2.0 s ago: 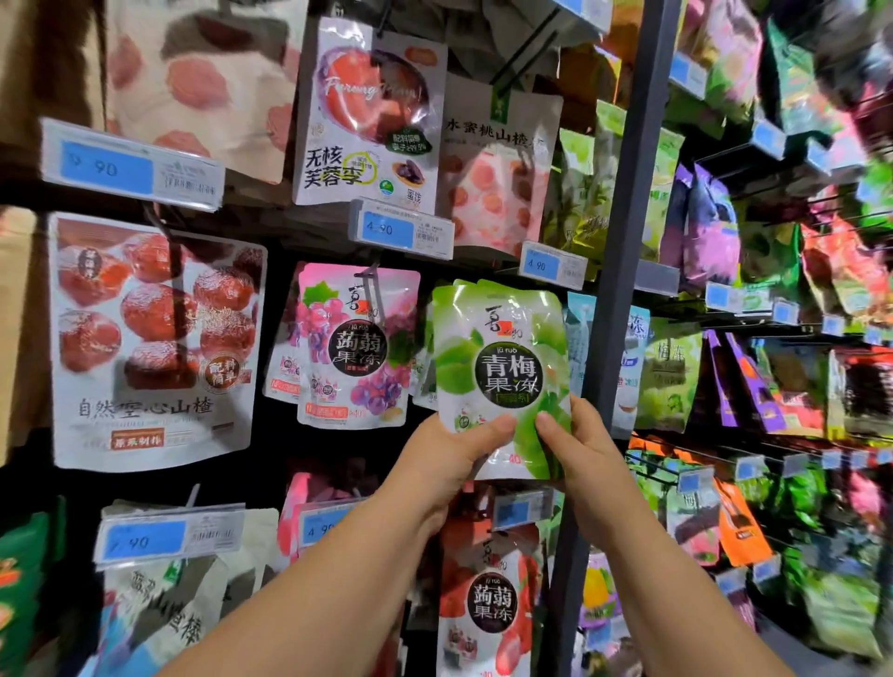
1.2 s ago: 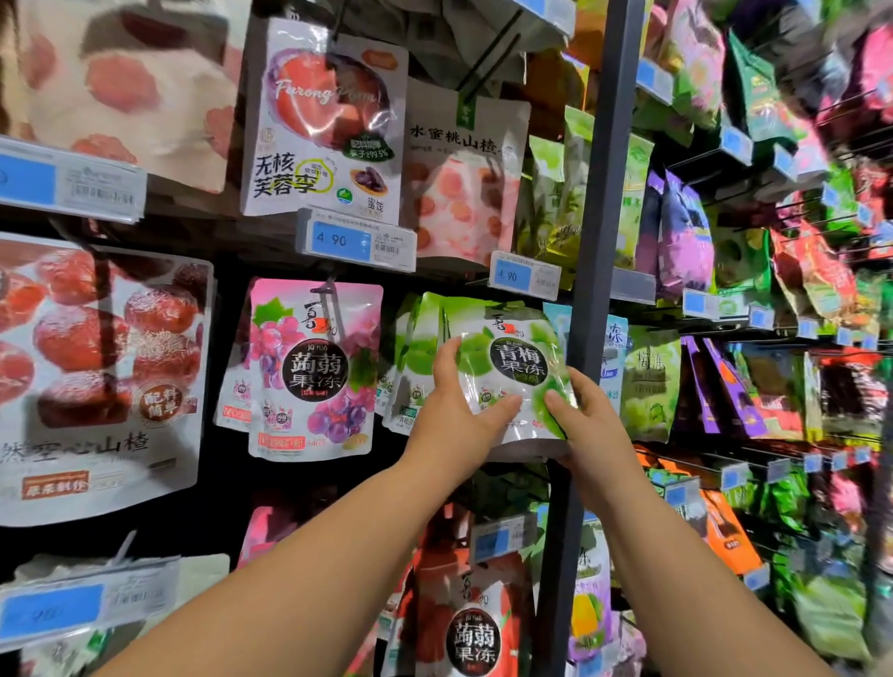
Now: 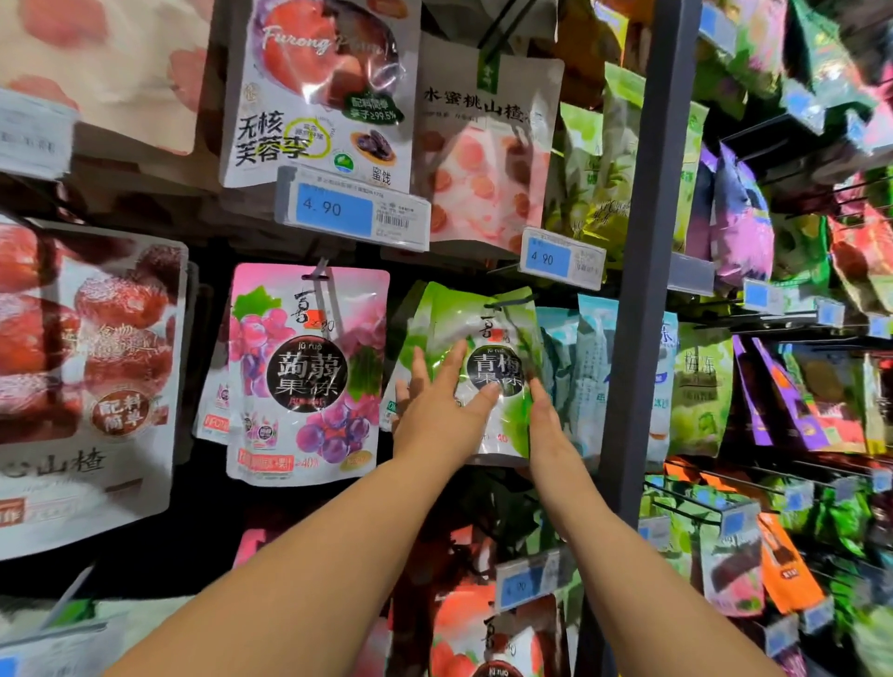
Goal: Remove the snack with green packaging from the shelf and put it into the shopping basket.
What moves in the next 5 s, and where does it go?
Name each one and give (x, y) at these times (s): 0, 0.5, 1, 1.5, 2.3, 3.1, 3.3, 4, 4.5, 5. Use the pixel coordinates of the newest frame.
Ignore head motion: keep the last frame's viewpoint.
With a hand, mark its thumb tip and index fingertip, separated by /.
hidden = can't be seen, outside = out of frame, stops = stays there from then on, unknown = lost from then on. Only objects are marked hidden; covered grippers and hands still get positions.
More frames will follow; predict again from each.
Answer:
green plum jelly pouch: (488, 374) (470, 372) (486, 374) stops
left hand: (496, 385)/(463, 337) (475, 382)/(447, 338) (481, 406)/(435, 361) (502, 481)/(455, 431) outside outside outside unknown
right hand: (538, 389)/(532, 368) (509, 396)/(511, 389) (539, 401)/(542, 375) (568, 468)/(558, 437) outside outside unknown

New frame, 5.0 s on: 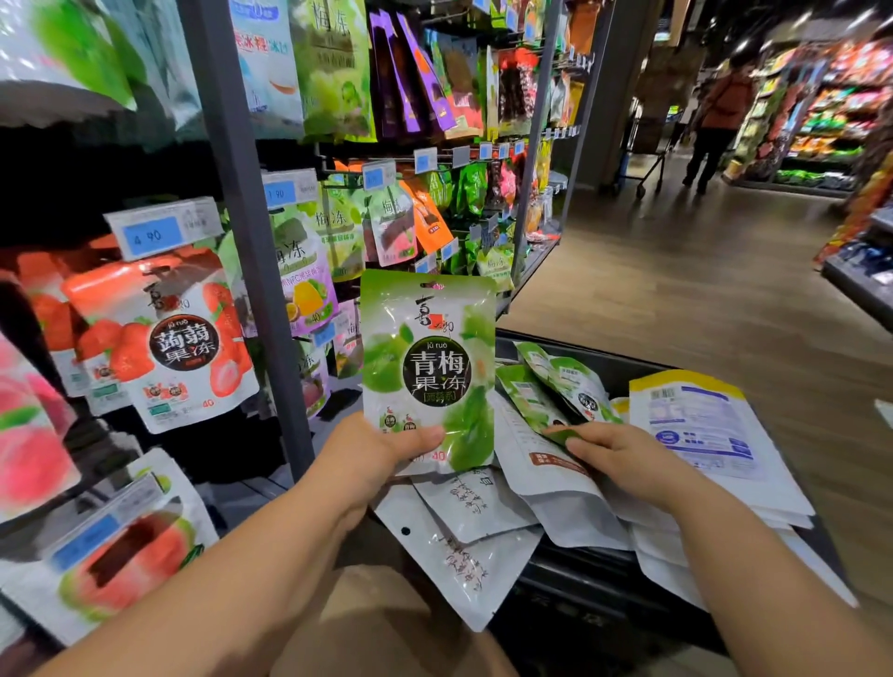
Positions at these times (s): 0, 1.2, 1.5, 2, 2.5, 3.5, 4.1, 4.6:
green plum jelly pouch: (433, 373) (335, 320) (353, 331) (358, 342) (302, 317) outside outside outside
green plum jelly pouch: (539, 410) (480, 358) (482, 357) (485, 355) (421, 308) (174, 105) outside outside
left hand: (442, 442)/(437, 409) (353, 386)/(342, 369) (359, 402)/(350, 373) (359, 413)/(353, 385) (329, 385)/(322, 367) (37, 267)/(14, 246) outside outside
right hand: (564, 442)/(547, 443) (443, 266)/(466, 281) (516, 324)/(460, 245) (483, 424)/(485, 384) (435, 382)/(441, 353) (185, 186)/(196, 149) (80, 28)/(99, 6) (66, 17)/(82, 14)

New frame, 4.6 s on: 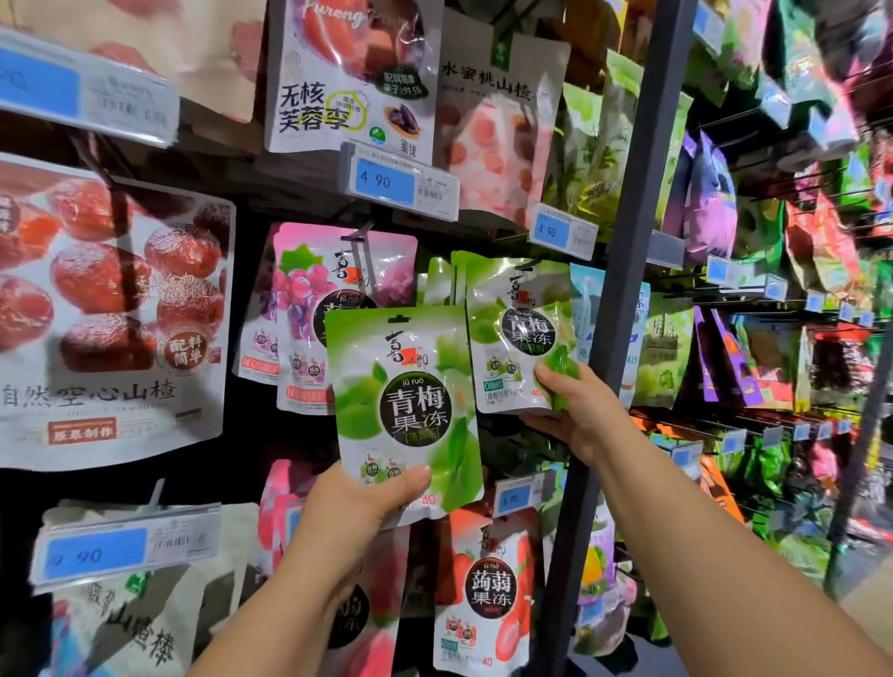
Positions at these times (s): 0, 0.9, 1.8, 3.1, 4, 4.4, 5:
green plum jelly pouch: (409, 412) (489, 378) (528, 336) (497, 344) (461, 335) (472, 331) (475, 328)
green plum jelly pouch: (522, 335) (521, 270) hidden hidden hidden hidden hidden
left hand: (440, 481)/(423, 451) (513, 446)/(507, 408) (572, 361)/(533, 341) (515, 341)/(483, 295) (476, 331)/(444, 293) (485, 362)/(445, 319) (546, 487)/(506, 448)
right hand: (531, 366)/(534, 358) (537, 400)/(533, 368) (569, 355)/(578, 327) (537, 347)/(545, 317) (512, 349)/(519, 326) (522, 365)/(531, 336) (591, 462)/(585, 428)

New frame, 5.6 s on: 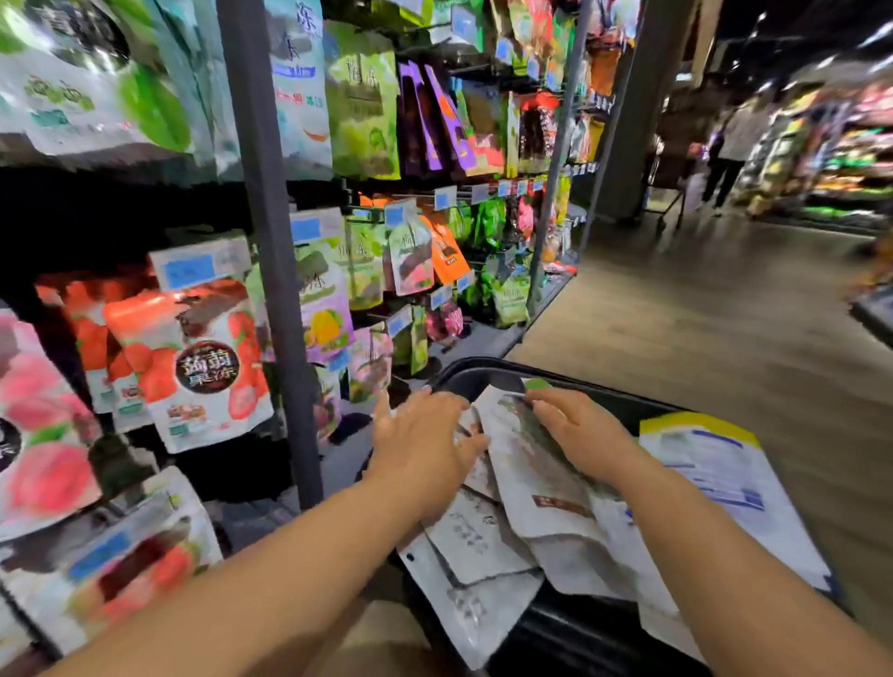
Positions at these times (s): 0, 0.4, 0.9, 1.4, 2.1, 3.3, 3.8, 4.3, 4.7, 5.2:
green plum jelly pouch: (539, 389) (598, 428) (600, 430) (604, 436) (546, 409) (450, 403) (448, 404) (438, 393) (369, 364) (387, 373)
green plum jelly pouch: (553, 407) (553, 407) (553, 407) (553, 407) (553, 407) (559, 424) (561, 425) (564, 402) (559, 378) (527, 408)
left hand: (483, 426)/(468, 398) (520, 476)/(522, 453) (517, 481)/(523, 456) (517, 479)/(521, 457) (537, 449)/(487, 376) (459, 447)/(453, 419) (458, 447)/(452, 419) (451, 438)/(443, 408) (397, 405)/(383, 380) (410, 418)/(398, 404)
right hand: (535, 402)/(524, 393) (575, 467)/(576, 443) (605, 448)/(596, 445) (616, 426)/(613, 437) (585, 324)/(568, 322) (552, 456)/(548, 444) (559, 450)/(556, 438) (583, 372)/(579, 392) (573, 300)/(564, 300) (516, 331)/(528, 313)

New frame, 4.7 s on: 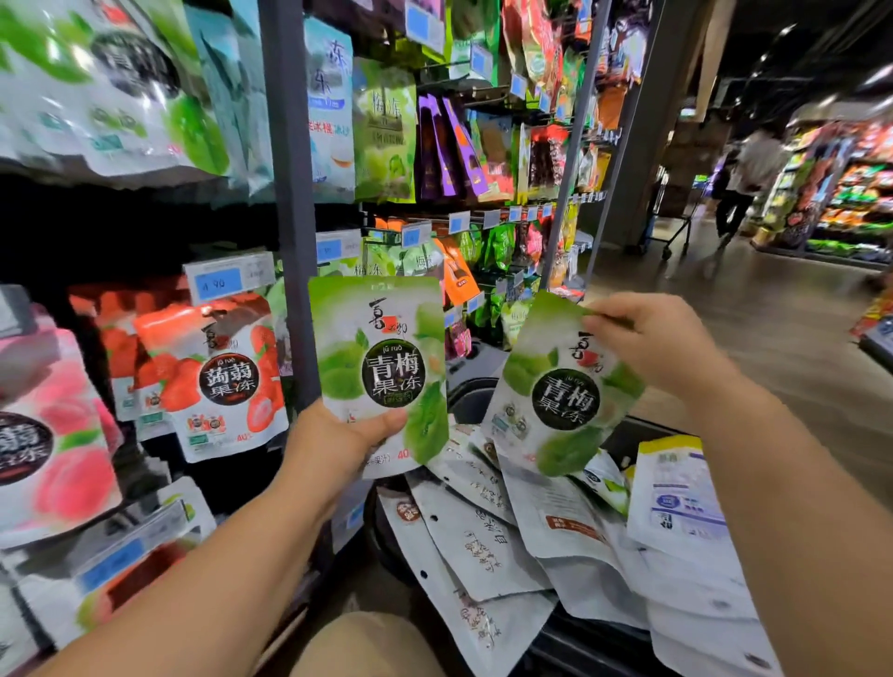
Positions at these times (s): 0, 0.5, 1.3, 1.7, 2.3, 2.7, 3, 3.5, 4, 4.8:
green plum jelly pouch: (386, 374) (411, 383) (412, 384) (315, 353) (40, 261) outside outside outside (28, 176) (184, 93)
green plum jelly pouch: (565, 395) (533, 424) (525, 404) (425, 334) (170, 164) (173, 80) (170, 59) (168, 74) (132, 54) hidden
left hand: (407, 417)/(393, 392) (420, 430)/(408, 415) (422, 430)/(408, 408) (350, 404)/(336, 389) (83, 310)/(48, 263) outside outside outside (51, 197)/(18, 167) (180, 95)/(123, 72)
right hand: (581, 319)/(572, 319) (526, 348)/(537, 331) (512, 479)/(512, 441) (434, 401)/(434, 366) (235, 214)/(231, 199) (212, 140)/(214, 127) (199, 116)/(217, 112) (195, 121)/(211, 122) (194, 134)/(200, 140) (168, 96)/(227, 86)

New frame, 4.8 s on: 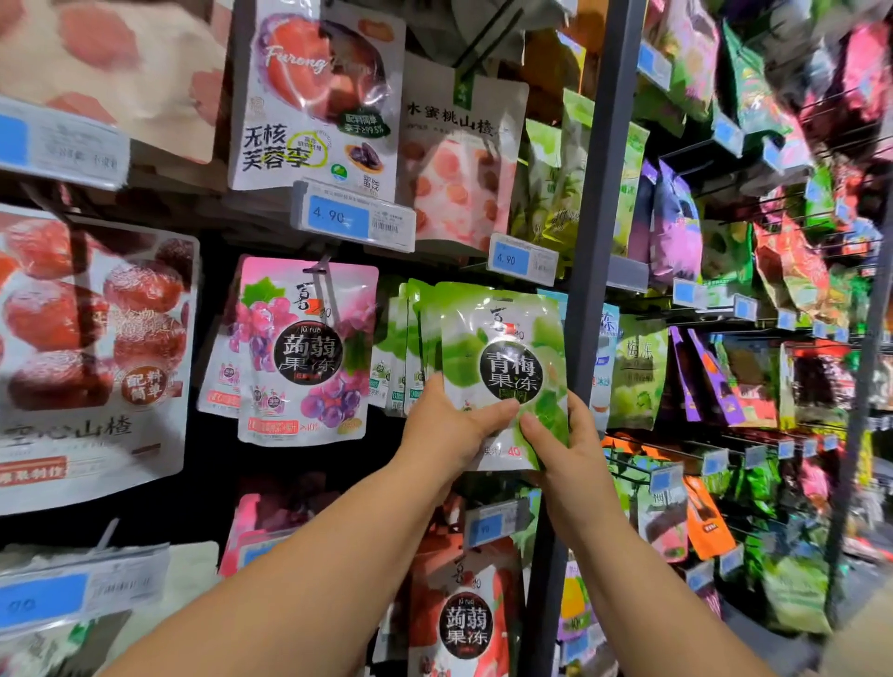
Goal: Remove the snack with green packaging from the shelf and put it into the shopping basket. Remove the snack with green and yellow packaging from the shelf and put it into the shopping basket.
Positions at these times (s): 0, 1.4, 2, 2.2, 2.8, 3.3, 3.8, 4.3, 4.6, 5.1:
green plum jelly pouch: (505, 377) (475, 363) (463, 357) (466, 354) (477, 366) stops
left hand: (521, 403)/(483, 380) (484, 363)/(456, 319) (472, 370)/(444, 328) (472, 384)/(446, 343) (562, 581)/(521, 517) outside outside outside outside outside
right hand: (520, 411)/(543, 378) (500, 383)/(502, 350) (495, 386)/(500, 352) unknown

